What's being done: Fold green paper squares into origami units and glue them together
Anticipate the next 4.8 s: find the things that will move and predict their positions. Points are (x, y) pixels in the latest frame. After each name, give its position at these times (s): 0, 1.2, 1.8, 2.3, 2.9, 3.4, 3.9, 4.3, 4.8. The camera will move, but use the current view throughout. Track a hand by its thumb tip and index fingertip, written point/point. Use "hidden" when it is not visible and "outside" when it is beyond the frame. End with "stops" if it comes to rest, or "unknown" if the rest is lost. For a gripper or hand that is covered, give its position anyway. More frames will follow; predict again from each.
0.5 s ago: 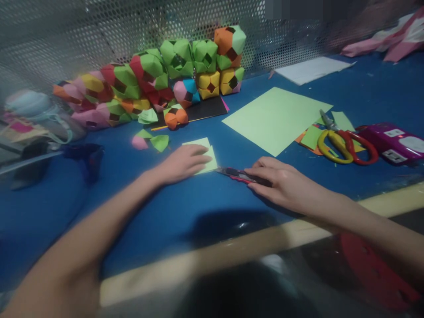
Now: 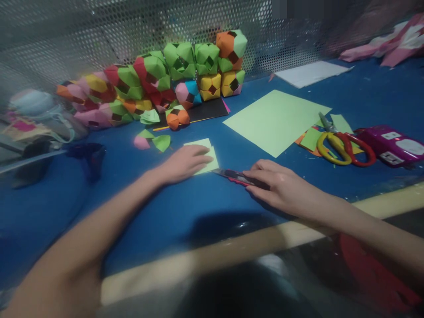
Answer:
red and black utility knife: (242, 178) (230, 185) (221, 187) (217, 187) (249, 138) (264, 142) stops
small light green paper square: (204, 156) (204, 156) (204, 156) (204, 156) (204, 156) (204, 156) (202, 154) (216, 136) (206, 150)
left hand: (208, 165)/(212, 163) (208, 165)/(213, 164) (208, 165)/(213, 163) (207, 166)/(213, 163) (207, 164)/(208, 147) (199, 154)/(202, 144) (198, 150)/(198, 152) (196, 149)/(197, 152) (202, 151)/(195, 135)
right hand: (250, 185)/(238, 178) (236, 191)/(230, 187) (230, 194)/(225, 191) (223, 193)/(218, 188) (256, 147)/(253, 141) (223, 153)/(216, 151) (215, 155)/(212, 157) (235, 140)/(236, 145) (224, 147)/(222, 150)

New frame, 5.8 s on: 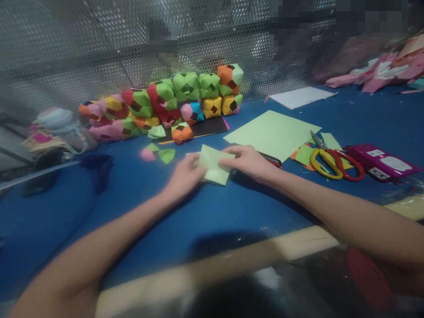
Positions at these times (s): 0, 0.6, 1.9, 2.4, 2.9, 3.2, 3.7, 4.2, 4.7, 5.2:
small light green paper square: (215, 165) (218, 169) (214, 181) stops
left hand: (208, 170)/(208, 159) (208, 173)/(210, 165) (201, 176)/(201, 178) (202, 175)/(204, 176) (204, 176)/(205, 177) (208, 181)/(210, 176) (208, 181)/(211, 178) (208, 180)/(210, 179) (208, 181)/(210, 179) (208, 171)/(209, 178)
right hand: (220, 163)/(218, 160) (225, 169)/(222, 169) (223, 175)/(228, 181) (223, 178)/(229, 183) (224, 180)/(229, 184) (223, 181)/(227, 184) (227, 183)/(224, 187) (226, 185)/(224, 188) (226, 185)/(224, 187) (228, 188)/(228, 190)

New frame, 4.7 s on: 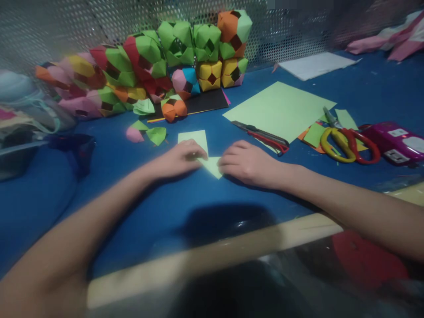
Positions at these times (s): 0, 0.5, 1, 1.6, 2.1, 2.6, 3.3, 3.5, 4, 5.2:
small light green paper square: (213, 165) (213, 166) (212, 165) (218, 165) (217, 169) (220, 165) (217, 151) (221, 149) (225, 148) (220, 147)
left hand: (203, 165)/(206, 162) (203, 154)/(204, 161) (197, 158)/(201, 160) (211, 165)/(209, 173) (211, 165)/(208, 172) (210, 165)/(210, 170) (210, 159)/(207, 151) (215, 157)/(209, 161) (220, 164)/(217, 168) (218, 163)/(208, 133)
right hand: (223, 169)/(221, 171) (225, 172)/(225, 174) (225, 173)/(227, 175) (234, 170)/(238, 175) (228, 160)/(216, 162) unknown

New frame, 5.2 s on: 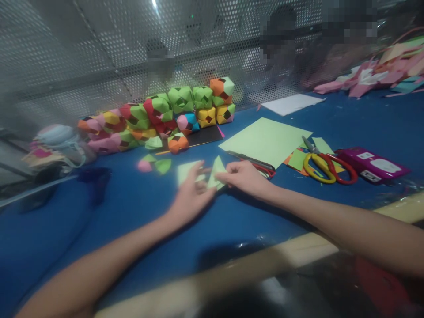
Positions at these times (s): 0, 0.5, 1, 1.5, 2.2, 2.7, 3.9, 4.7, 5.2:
small light green paper square: (217, 175) (211, 173) (210, 177) (212, 183) (212, 178) (220, 190) (223, 197) (223, 180) (217, 185)
left hand: (216, 189)/(207, 163) (203, 178)/(200, 163) (209, 178)/(208, 174) (209, 183)/(205, 177) (206, 183)/(206, 176) (205, 189)/(211, 184) (205, 192)/(207, 195) (211, 190)/(211, 185) (213, 186)/(211, 187)
right hand: (213, 176)/(232, 183) (214, 177)/(230, 183) (217, 176)/(230, 180) (219, 180)/(217, 181) (219, 178)/(216, 176) (227, 186)/(231, 187) (234, 187)/(237, 192) (231, 166)/(229, 163) (222, 173)/(221, 165)

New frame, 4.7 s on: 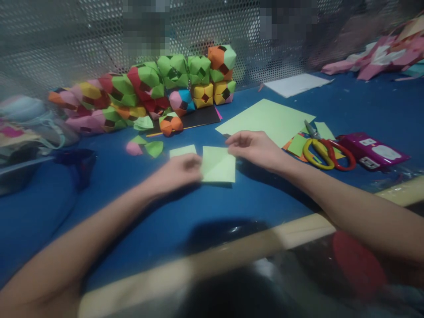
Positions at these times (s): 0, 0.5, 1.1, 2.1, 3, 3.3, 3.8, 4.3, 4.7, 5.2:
small light green paper square: (218, 165) (211, 170) (206, 167) (208, 171) (210, 178) (210, 178) (211, 180) (210, 178) (210, 168) (207, 172)
left hand: (205, 175)/(205, 169) (207, 170)/(205, 172) (204, 168)/(206, 160) (200, 164)/(205, 158) (209, 165)/(208, 174) (208, 168)/(208, 174) (206, 173)/(208, 175) (207, 170)/(207, 174) (202, 167)/(204, 162) (201, 165)/(205, 168)
right hand: (227, 150)/(226, 147) (217, 158)/(216, 148) (217, 163)/(213, 152) (214, 158)/(214, 158) (210, 165)/(211, 169) (213, 167)/(211, 170) (211, 164)/(211, 170) (211, 167)/(210, 169) (214, 160)/(215, 160) (218, 165)/(214, 169)

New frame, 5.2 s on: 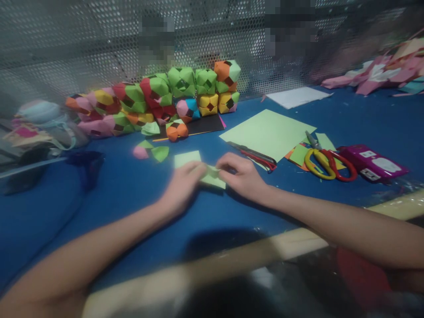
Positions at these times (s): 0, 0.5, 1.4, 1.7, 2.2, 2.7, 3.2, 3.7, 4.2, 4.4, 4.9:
small light green paper square: (212, 178) (212, 182) (211, 182) (209, 181) (213, 180) (212, 182) (213, 183) (211, 188) (210, 183) (208, 186) (211, 190)
left hand: (207, 171)/(210, 173) (213, 176)/(215, 175) (211, 175)/(214, 176) (215, 176)/(213, 177) (209, 176)/(213, 173) (212, 174)/(212, 177) (212, 182)/(217, 177) (215, 180)/(214, 183) (211, 175)/(210, 181) (208, 176)/(206, 182) (209, 181)/(209, 184)
right hand: (222, 171)/(219, 175) (221, 173)/(217, 178) (220, 174)/(213, 178) (218, 177)/(210, 178) (217, 172)/(218, 177) (216, 173)/(219, 179) (217, 174)/(219, 181) (215, 178)/(217, 184) (215, 174)/(215, 178) stops

